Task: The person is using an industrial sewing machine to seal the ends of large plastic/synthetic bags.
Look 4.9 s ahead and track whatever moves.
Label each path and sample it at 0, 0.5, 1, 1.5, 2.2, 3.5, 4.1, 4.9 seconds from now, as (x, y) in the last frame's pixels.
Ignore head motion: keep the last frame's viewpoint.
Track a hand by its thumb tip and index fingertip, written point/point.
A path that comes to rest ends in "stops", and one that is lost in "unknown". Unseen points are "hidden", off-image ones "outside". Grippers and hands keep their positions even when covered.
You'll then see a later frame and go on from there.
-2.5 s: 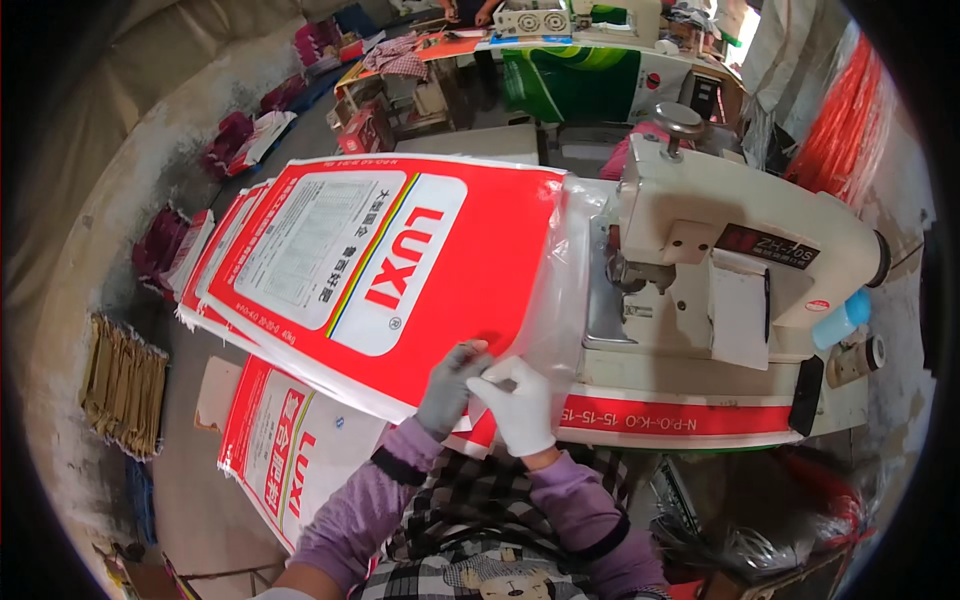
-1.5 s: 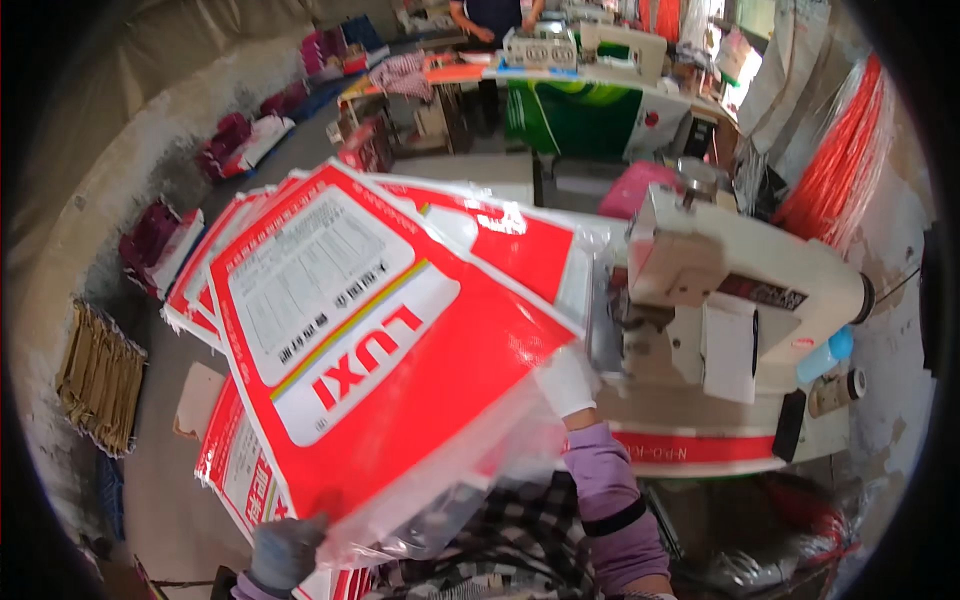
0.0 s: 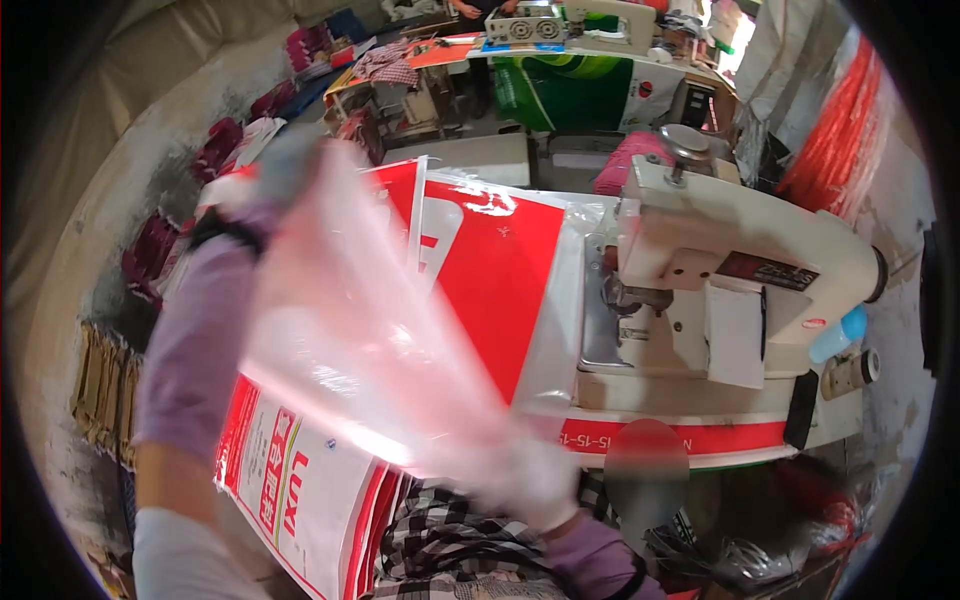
red and white LUXI bag: (360, 330) (563, 382) (640, 282) (501, 351) (670, 317) (603, 315) (558, 305) (289, 322)
left hand: (318, 147)/(326, 144) (587, 286)/(596, 285) (553, 374)/(553, 368) (513, 488)/(498, 502) (507, 475)/(520, 464) (483, 195)/(530, 160) (151, 307)/(152, 277) (263, 465)/(267, 466)
right hand: (493, 480)/(494, 456) (600, 542)/(610, 525) (583, 463)/(590, 433) (508, 431)/(507, 414) (581, 413)/(621, 366) (579, 390)/(601, 353) (580, 439)/(578, 431) (475, 335)/(487, 308)

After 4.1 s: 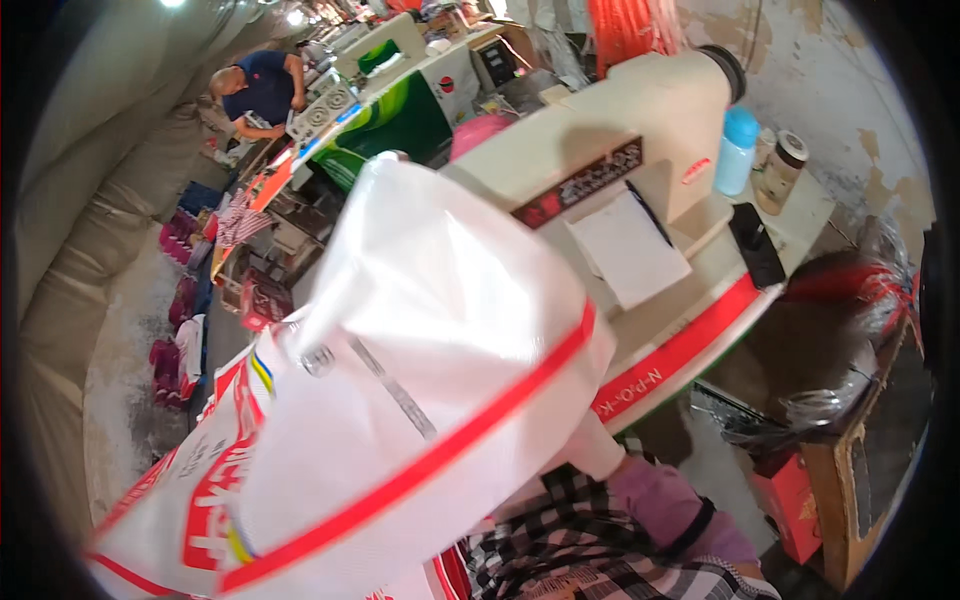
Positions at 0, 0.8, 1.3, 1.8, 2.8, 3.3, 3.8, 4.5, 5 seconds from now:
red and white LUXI bag: (382, 390) (261, 501) outside outside stops
red and white LUXI bag: (281, 480) (281, 480) (281, 480) (281, 480) (295, 447) (310, 439) (286, 452) (318, 469) (321, 472)
left hand: (180, 540)/(168, 521) outside outside outside (398, 478)/(390, 462) (449, 483)/(444, 483) (424, 486)/(423, 488) outside outside
right hand: (539, 445)/(539, 437) (405, 421)/(395, 396) (434, 523)/(413, 516) (470, 534)/(454, 516) (503, 448)/(513, 444) (438, 474)/(435, 470) (449, 486)/(440, 501) (454, 399)/(469, 361) (479, 401)/(477, 392)

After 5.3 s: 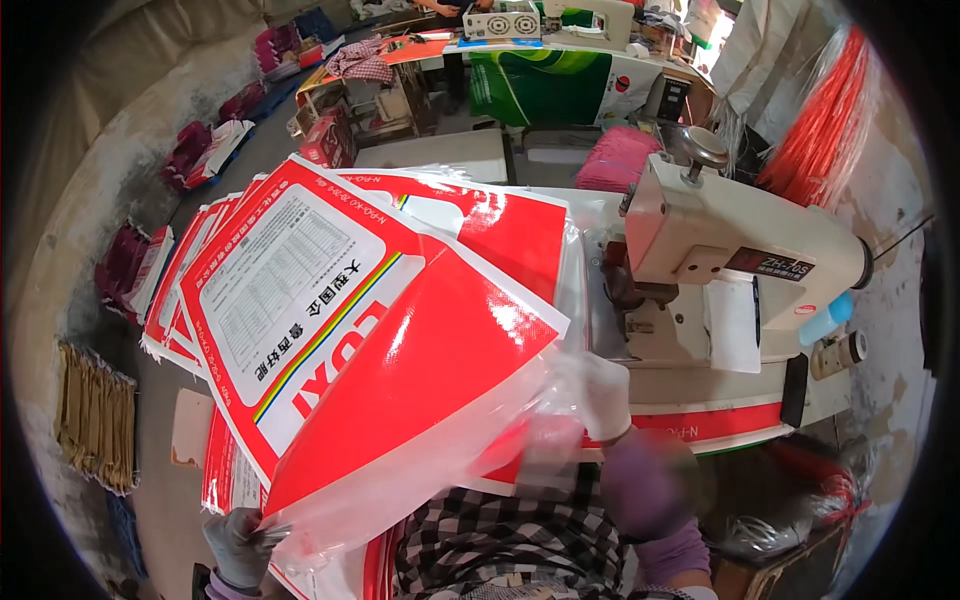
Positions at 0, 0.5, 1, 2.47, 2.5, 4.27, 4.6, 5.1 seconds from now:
red and white LUXI bag: (353, 330) (358, 338) (484, 344) (461, 320) (472, 326) (455, 287) (447, 280) (426, 157)
left hand: (290, 528)/(257, 525) (295, 546)/(281, 527) (515, 190)/(526, 182) (549, 483)/(539, 482) (560, 487)/(550, 481) (630, 508)/(652, 492) (409, 137)/(425, 112) (138, 124)/(136, 84)
right hand: (563, 375)/(556, 361) (555, 312)/(541, 292) (605, 464)/(612, 443) (566, 433)/(553, 428) (593, 421)/(575, 417) (568, 348)/(567, 357) (568, 355)/(572, 338) (603, 327)/(589, 323)

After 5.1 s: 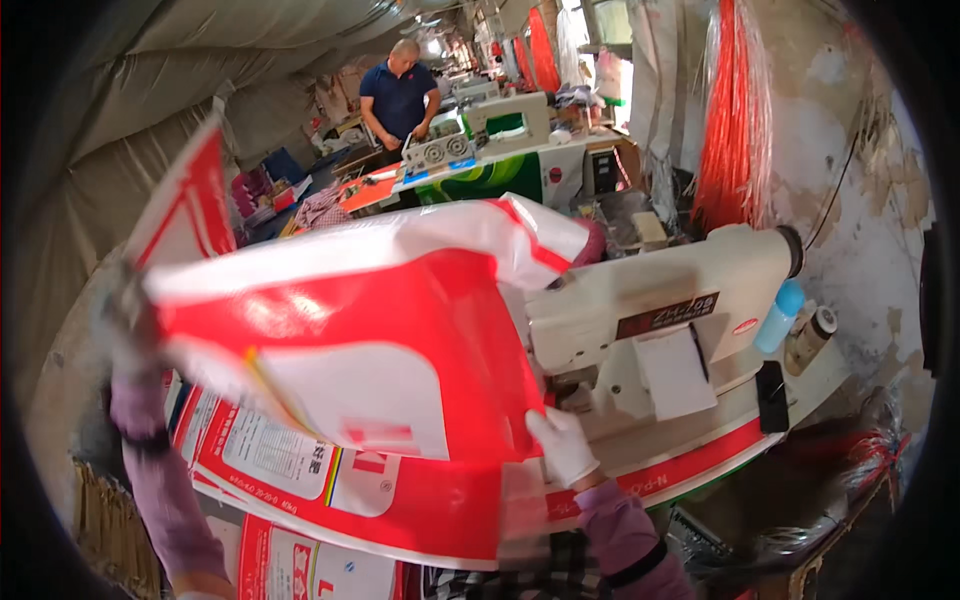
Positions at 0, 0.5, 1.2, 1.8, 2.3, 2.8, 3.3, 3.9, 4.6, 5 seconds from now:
red and white LUXI bag: (345, 330) (365, 439) (420, 464) (401, 403) (296, 447) outside (289, 587) stops
red and white LUXI bag: (345, 480) (345, 480) (345, 480) (345, 480) (345, 480) (345, 480) (345, 480) (350, 439) (348, 441) (329, 444)
left hand: (147, 314)/(139, 283) (416, 565)/(428, 533) (531, 451)/(526, 418) (294, 498)/(301, 480) (282, 586)/(295, 586) outside (409, 584)/(396, 572) (491, 497)/(490, 494) (448, 504)/(454, 497) (481, 517)/(474, 502)
right hand: (527, 419)/(519, 418) (484, 581)/(480, 569) outside/(530, 596) (480, 534)/(491, 530) (455, 455)/(463, 416) (387, 569)/(366, 560) (421, 598)/(415, 591) (504, 496)/(514, 499) (534, 504)/(544, 504) (471, 522)/(475, 520)

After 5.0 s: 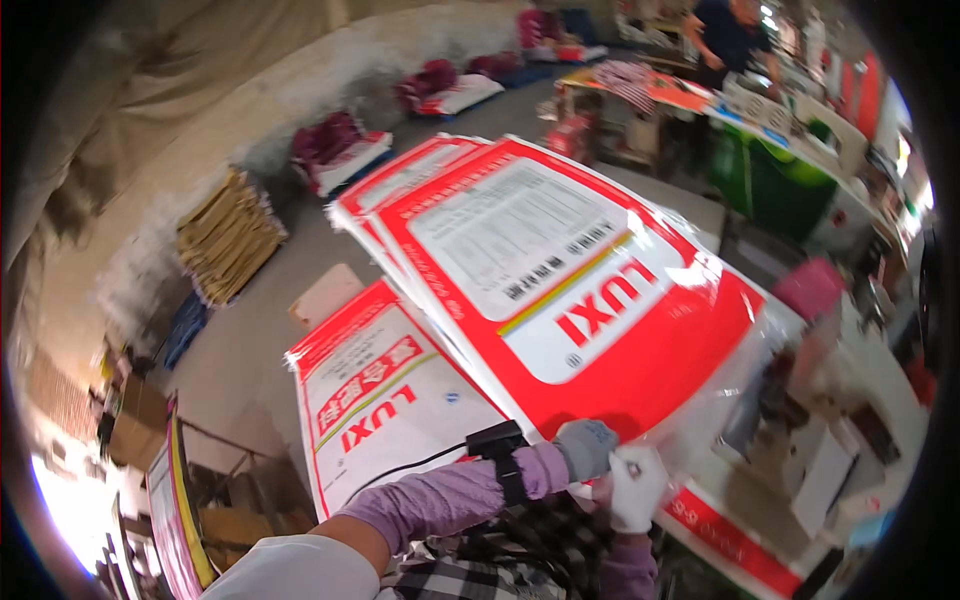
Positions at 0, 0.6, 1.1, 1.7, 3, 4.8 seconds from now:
red and white LUXI bag: (562, 285) (565, 295) (553, 304) (527, 312) (459, 354) (639, 281)
left hand: (610, 454)/(615, 435) (561, 491)/(555, 477) (400, 460)/(411, 449) (323, 463)/(311, 444) (300, 443)/(298, 418) (704, 395)/(708, 386)
right hand: (612, 456)/(616, 457) (564, 457)/(567, 437) (709, 400)/(758, 397) (654, 423)/(658, 415) (611, 402)/(600, 389) (690, 467)/(704, 446)

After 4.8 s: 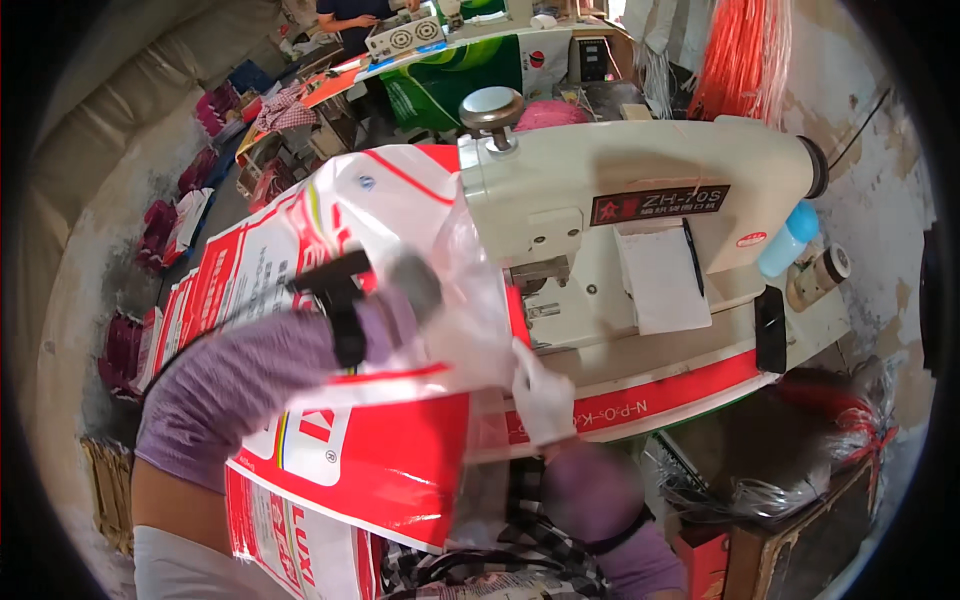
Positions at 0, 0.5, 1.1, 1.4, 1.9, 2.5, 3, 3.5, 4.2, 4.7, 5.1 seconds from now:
red and white LUXI bag: (382, 277) (341, 358) (377, 321) (373, 290) (396, 313) (370, 317) (320, 238) (362, 347) (347, 360) (339, 372) (356, 367)
left hand: (462, 335)/(463, 323) (441, 498)/(437, 508) (478, 507)/(470, 494) (495, 465)/(485, 450) (486, 485)/(476, 470) (302, 201)/(308, 187) (103, 188)/(100, 178) (521, 485)/(551, 461) (508, 317)/(512, 312) (513, 331)/(503, 294) (381, 524)/(360, 488)
right hand: (530, 386)/(527, 360) (479, 435)/(471, 417) (517, 386)/(523, 366) (507, 352)/(511, 360) (507, 438)/(523, 408) (507, 375)/(512, 356) (477, 384)/(475, 385) (471, 520)/(470, 512) (467, 540)/(470, 533) (464, 542)/(472, 536) (515, 500)/(517, 489)

